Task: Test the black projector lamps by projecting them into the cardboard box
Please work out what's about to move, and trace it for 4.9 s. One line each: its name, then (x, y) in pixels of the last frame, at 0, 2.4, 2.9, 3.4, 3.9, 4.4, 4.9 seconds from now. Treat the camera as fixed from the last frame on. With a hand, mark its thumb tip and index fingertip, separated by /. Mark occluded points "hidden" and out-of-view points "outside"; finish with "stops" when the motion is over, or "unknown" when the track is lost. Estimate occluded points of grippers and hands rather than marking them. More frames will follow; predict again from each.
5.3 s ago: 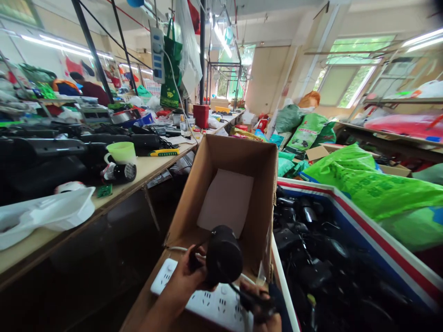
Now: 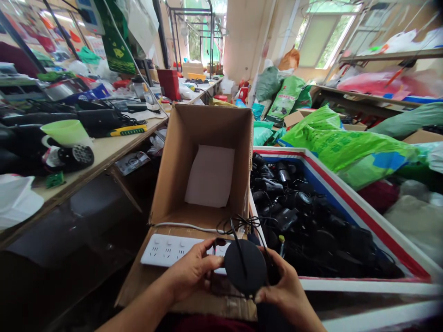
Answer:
black projector lamp: (245, 266) (201, 212) (201, 214) (202, 216) (204, 225) (226, 233) (245, 265)
left hand: (226, 261)/(229, 243) (178, 227)/(172, 211) (178, 229)/(171, 212) (181, 229)/(177, 216) (196, 246)/(198, 231) (212, 263)/(220, 256) (218, 286)/(228, 244)

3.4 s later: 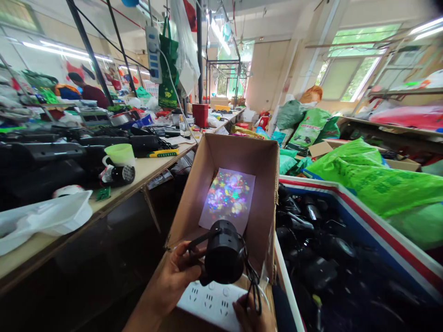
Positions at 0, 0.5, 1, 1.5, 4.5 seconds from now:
black projector lamp: (224, 252) (223, 263) (250, 281) outside hidden
left hand: (204, 267)/(200, 249) (215, 290)/(218, 271) (234, 322)/(243, 314) outside/(261, 304) outside/(317, 267)
right hand: (236, 301)/(239, 306) (243, 303)/(244, 307) (264, 311)/(260, 283) outside/(287, 314) unknown

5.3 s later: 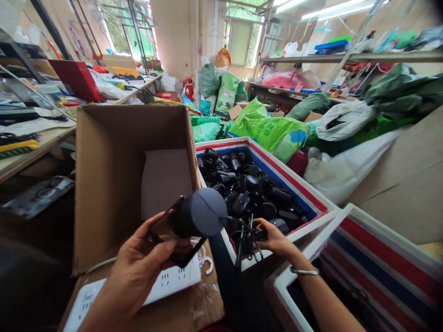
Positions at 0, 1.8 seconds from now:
black projector lamp: (197, 215) (195, 225)
left hand: (177, 237)/(170, 213) (154, 261)/(159, 233)
right hand: (254, 244)/(251, 228) (228, 281)/(228, 259)

